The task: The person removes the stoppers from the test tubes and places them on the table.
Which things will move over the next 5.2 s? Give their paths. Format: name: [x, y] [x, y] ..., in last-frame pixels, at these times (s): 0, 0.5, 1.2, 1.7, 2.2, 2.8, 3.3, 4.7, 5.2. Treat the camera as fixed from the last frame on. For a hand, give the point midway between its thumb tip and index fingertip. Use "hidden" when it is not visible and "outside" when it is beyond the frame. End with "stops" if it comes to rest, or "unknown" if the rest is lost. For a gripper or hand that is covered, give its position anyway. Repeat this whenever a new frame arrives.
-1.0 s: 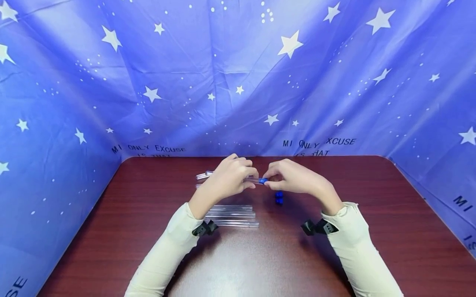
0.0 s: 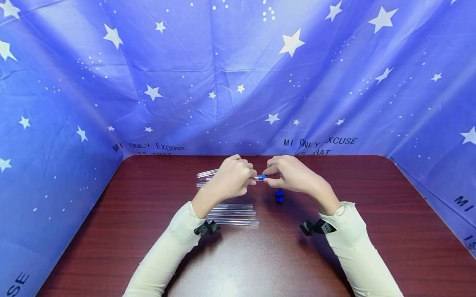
clear test tube: [234, 178] [234, 177] [231, 171] [230, 169] [230, 167] [229, 159] [229, 158] [233, 177] [230, 187]
blue stopper: [262, 177] [264, 176] [259, 169] [259, 169] [260, 168] [260, 163] [260, 160] [269, 178] [275, 190]
left hand: [259, 181] [257, 179] [252, 173] [256, 171] [258, 170] [258, 161] [258, 159] [260, 178] [258, 187]
right hand: [272, 180] [271, 178] [267, 169] [267, 169] [268, 169] [268, 164] [268, 161] [277, 180] [284, 192]

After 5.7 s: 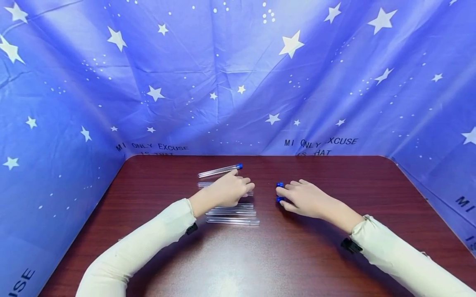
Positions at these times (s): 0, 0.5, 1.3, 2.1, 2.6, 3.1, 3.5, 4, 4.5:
left hand: [254, 192] [252, 195] [251, 198] [254, 201] [256, 198] [256, 198] [256, 197] [248, 191] [235, 183]
right hand: [289, 200] [289, 203] [288, 206] [289, 206] [289, 206] [289, 205] [289, 206] [282, 195] [260, 182]

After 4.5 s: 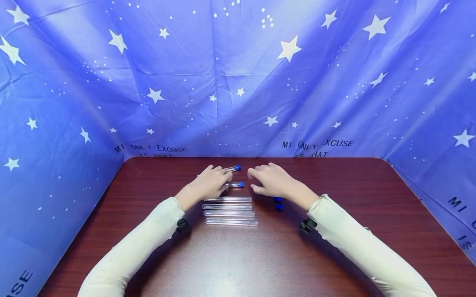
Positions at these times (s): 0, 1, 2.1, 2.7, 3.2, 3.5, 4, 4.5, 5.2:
clear test tube: [219, 186] [220, 185] [235, 168] [240, 168] [240, 172] [240, 174] [236, 174] [234, 174] [230, 168]
blue stopper: [241, 185] [241, 185] [263, 167] [268, 172] [268, 176] [267, 179] [263, 177] [260, 177] [256, 170]
left hand: [234, 184] [235, 186] [260, 168] [269, 172] [268, 176] [266, 179] [262, 177] [258, 176] [256, 168]
right hand: [258, 183] [252, 186] [270, 170] [277, 176] [277, 181] [277, 184] [271, 180] [273, 181] [267, 170]

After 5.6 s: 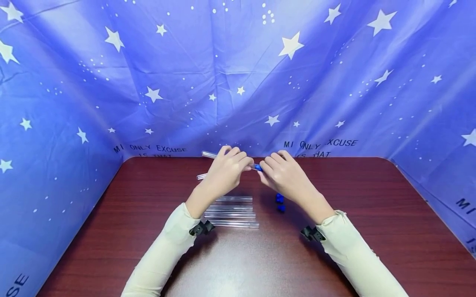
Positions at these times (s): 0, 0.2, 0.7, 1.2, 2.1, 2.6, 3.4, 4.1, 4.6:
clear test tube: [230, 160] [230, 161] [235, 162] [236, 163] [234, 173] [233, 171] [230, 171] [231, 171] [233, 168]
blue stopper: [258, 167] [259, 168] [263, 172] [264, 173] [263, 176] [262, 173] [258, 170] [261, 172] [263, 172]
left hand: [257, 164] [258, 165] [262, 167] [264, 169] [259, 176] [256, 173] [253, 172] [256, 173] [258, 171]
right hand: [268, 168] [268, 169] [271, 179] [271, 181] [270, 180] [269, 177] [265, 172] [267, 173] [270, 176]

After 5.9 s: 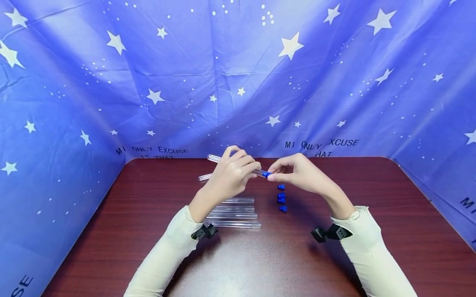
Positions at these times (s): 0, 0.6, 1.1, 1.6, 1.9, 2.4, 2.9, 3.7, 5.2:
clear test tube: [237, 166] [237, 168] [236, 171] [235, 170] [234, 169] [233, 170] [231, 173] [233, 180] [227, 193]
blue stopper: [266, 174] [268, 176] [268, 174] [266, 168] [265, 166] [272, 160] [277, 168] [278, 202] [283, 213]
left hand: [264, 170] [264, 171] [263, 172] [261, 168] [260, 166] [259, 168] [257, 175] [257, 184] [250, 193]
right hand: [275, 178] [275, 179] [274, 174] [273, 167] [275, 164] [280, 160] [285, 170] [286, 202] [292, 213]

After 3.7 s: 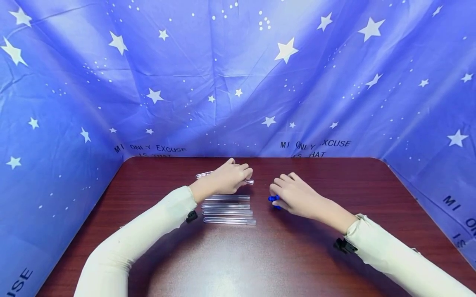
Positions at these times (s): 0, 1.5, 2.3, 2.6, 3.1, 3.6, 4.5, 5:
clear test tube: [229, 178] [224, 191] [225, 194] stops
blue stopper: [272, 199] [277, 210] stops
left hand: [252, 182] [245, 191] [247, 196] [248, 196] [250, 195] [252, 194] [233, 159] [228, 165]
right hand: [280, 200] [286, 210] [285, 209] [286, 209] [286, 208] [285, 209] [263, 160] [251, 158]

